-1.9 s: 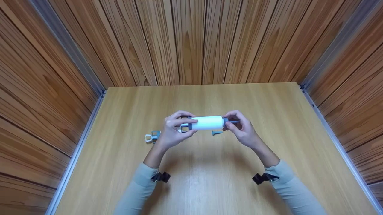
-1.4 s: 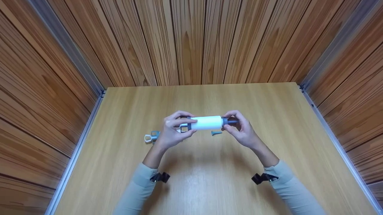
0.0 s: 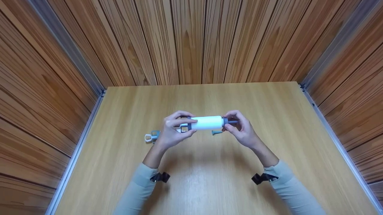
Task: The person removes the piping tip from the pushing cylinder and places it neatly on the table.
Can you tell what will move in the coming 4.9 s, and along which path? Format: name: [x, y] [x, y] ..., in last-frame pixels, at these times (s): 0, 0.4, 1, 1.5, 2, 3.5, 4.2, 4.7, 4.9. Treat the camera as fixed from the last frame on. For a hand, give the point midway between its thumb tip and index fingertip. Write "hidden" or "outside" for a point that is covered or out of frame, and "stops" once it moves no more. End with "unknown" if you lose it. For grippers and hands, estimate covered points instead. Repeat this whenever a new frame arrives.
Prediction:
white piping cylinder with gray collar: [203, 123] [203, 123] [204, 124] [204, 123] [204, 123] [201, 123] [190, 122] [182, 123] [180, 124]
left hand: [199, 126] [200, 126] [200, 126] [200, 126] [200, 126] [197, 126] [187, 126] [179, 127] [176, 127]

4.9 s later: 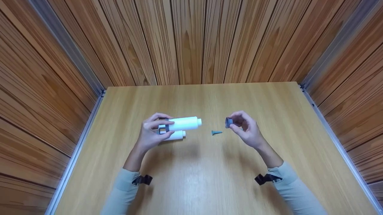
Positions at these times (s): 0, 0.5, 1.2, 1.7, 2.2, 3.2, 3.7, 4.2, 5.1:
white piping cylinder with gray collar: [180, 124] [174, 130] [171, 143] [170, 150] [170, 152] [170, 154] stops
left hand: [176, 127] [172, 133] [169, 146] [168, 152] [168, 154] [168, 155] [168, 155] [168, 153] [173, 140]

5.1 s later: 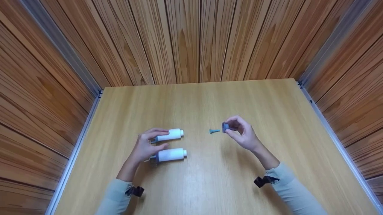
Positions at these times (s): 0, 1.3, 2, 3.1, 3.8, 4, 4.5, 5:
gray screw ring: [225, 127] [214, 127] [209, 128] [206, 127] stops
long gray piping tip: [232, 128] [220, 130] [215, 129] [213, 129] [210, 127] stops
left hand: [171, 139] [193, 129] [206, 128] stops
right hand: [229, 127] [217, 129] [212, 129] [212, 127] [215, 129] stops

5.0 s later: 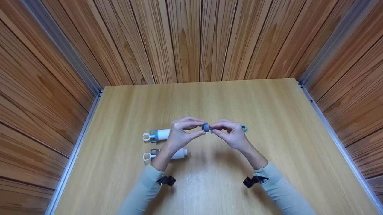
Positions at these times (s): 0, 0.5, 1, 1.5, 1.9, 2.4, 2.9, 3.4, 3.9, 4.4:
gray screw ring: [206, 127] [207, 129] [206, 126] [209, 127] [209, 127] [210, 127] [210, 126] [214, 125] [222, 124] [231, 123]
right hand: [214, 130] [213, 131] [214, 128] [214, 128] [213, 128] [214, 128] [215, 127] [218, 126] [226, 125] [235, 125]

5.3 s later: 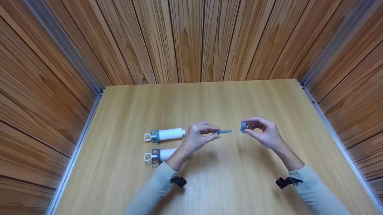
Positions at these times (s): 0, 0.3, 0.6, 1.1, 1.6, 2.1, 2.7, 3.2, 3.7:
gray screw ring: [244, 125] [245, 128] [246, 131] [248, 135] [247, 142] [248, 146] stops
long gray piping tip: [224, 131] [224, 134] [223, 137] [223, 141] [220, 146] stops
left hand: [222, 133] [223, 136] [222, 138] [222, 143] [220, 147] [219, 148] [219, 148] [217, 142] [210, 131]
right hand: [248, 127] [250, 130] [250, 133] [252, 137] [251, 143] [251, 147] [251, 147] [253, 137] [253, 125]

